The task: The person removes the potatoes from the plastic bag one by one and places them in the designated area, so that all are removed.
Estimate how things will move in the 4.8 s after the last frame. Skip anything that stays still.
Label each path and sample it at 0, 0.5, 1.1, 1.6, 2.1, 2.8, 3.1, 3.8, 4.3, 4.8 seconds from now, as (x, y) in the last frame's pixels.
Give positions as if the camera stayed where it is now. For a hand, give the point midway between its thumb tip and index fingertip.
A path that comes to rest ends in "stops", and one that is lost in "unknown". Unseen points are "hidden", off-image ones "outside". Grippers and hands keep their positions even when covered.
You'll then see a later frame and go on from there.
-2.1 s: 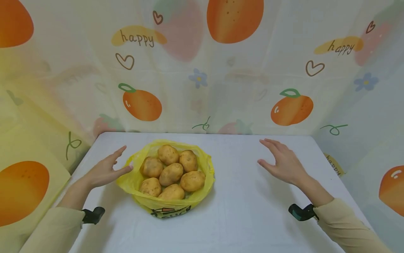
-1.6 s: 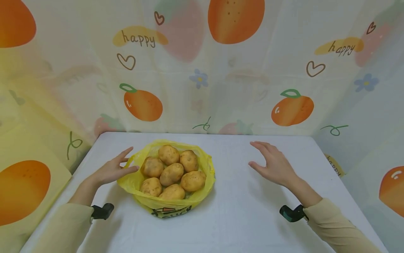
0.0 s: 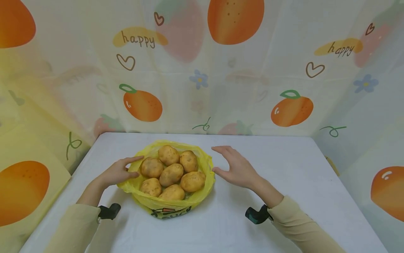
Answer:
oval yellow-brown potato: (193, 181) (193, 181) (193, 181) (193, 181) (192, 183) (193, 183) (193, 183) (195, 177) (202, 166) (213, 151)
right hand: (208, 158) (193, 163) (185, 174) (188, 176) (187, 179) (188, 180) (189, 180) (192, 175) (200, 165) (211, 151)

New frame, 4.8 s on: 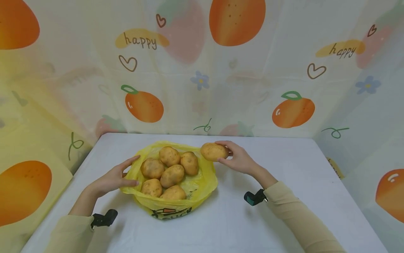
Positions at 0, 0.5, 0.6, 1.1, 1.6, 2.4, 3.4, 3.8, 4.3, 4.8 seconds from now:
oval yellow-brown potato: (214, 152) (224, 148) (225, 148) (233, 147) (237, 148) (240, 147) (239, 149) stops
right hand: (212, 152) (221, 148) (222, 148) (229, 146) (234, 147) (236, 146) (237, 146) (237, 148) (237, 147) (235, 145)

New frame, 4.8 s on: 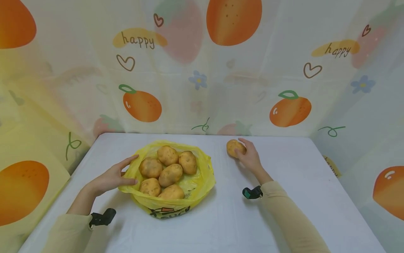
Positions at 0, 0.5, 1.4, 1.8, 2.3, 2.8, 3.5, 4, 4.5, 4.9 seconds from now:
long yellow-brown potato: (172, 193) (172, 193) (172, 193) (172, 193) (172, 193) (172, 193) (171, 195) (172, 195) (175, 192) (179, 187)
right hand: (233, 144) (223, 144) (195, 154) (184, 165) (174, 179) (170, 187) (169, 194) (169, 194) (172, 191) (176, 185)

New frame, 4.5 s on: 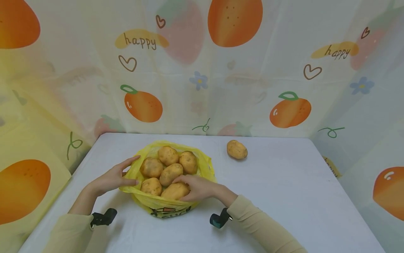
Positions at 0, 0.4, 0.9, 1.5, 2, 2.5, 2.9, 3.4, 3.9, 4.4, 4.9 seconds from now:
long yellow-brown potato: (175, 192) (180, 187) (184, 176) (193, 164) (205, 153) (220, 146) (232, 142) (244, 139) (252, 140) (257, 142) (257, 145)
right hand: (173, 191) (176, 184) (181, 174) (190, 163) (203, 152) (217, 146) (229, 141) (241, 138) (249, 139) (254, 142) (255, 144)

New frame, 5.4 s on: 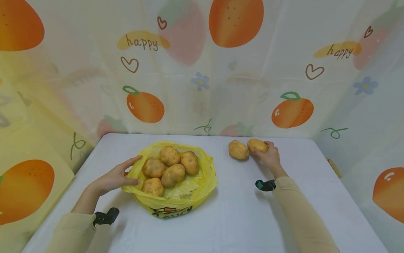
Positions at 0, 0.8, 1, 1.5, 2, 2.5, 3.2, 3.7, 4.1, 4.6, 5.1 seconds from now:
right hand: (256, 146) (255, 146) (255, 147) (255, 146) (255, 146) (255, 147) (256, 146) (256, 142) (246, 138) (233, 138) (217, 138)

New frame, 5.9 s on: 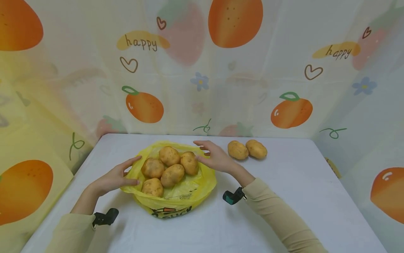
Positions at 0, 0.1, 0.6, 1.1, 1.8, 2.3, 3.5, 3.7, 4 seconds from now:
right hand: (191, 150) (190, 151) (186, 154) (187, 153) (187, 155) (186, 156) (186, 157) (187, 156) (188, 154)

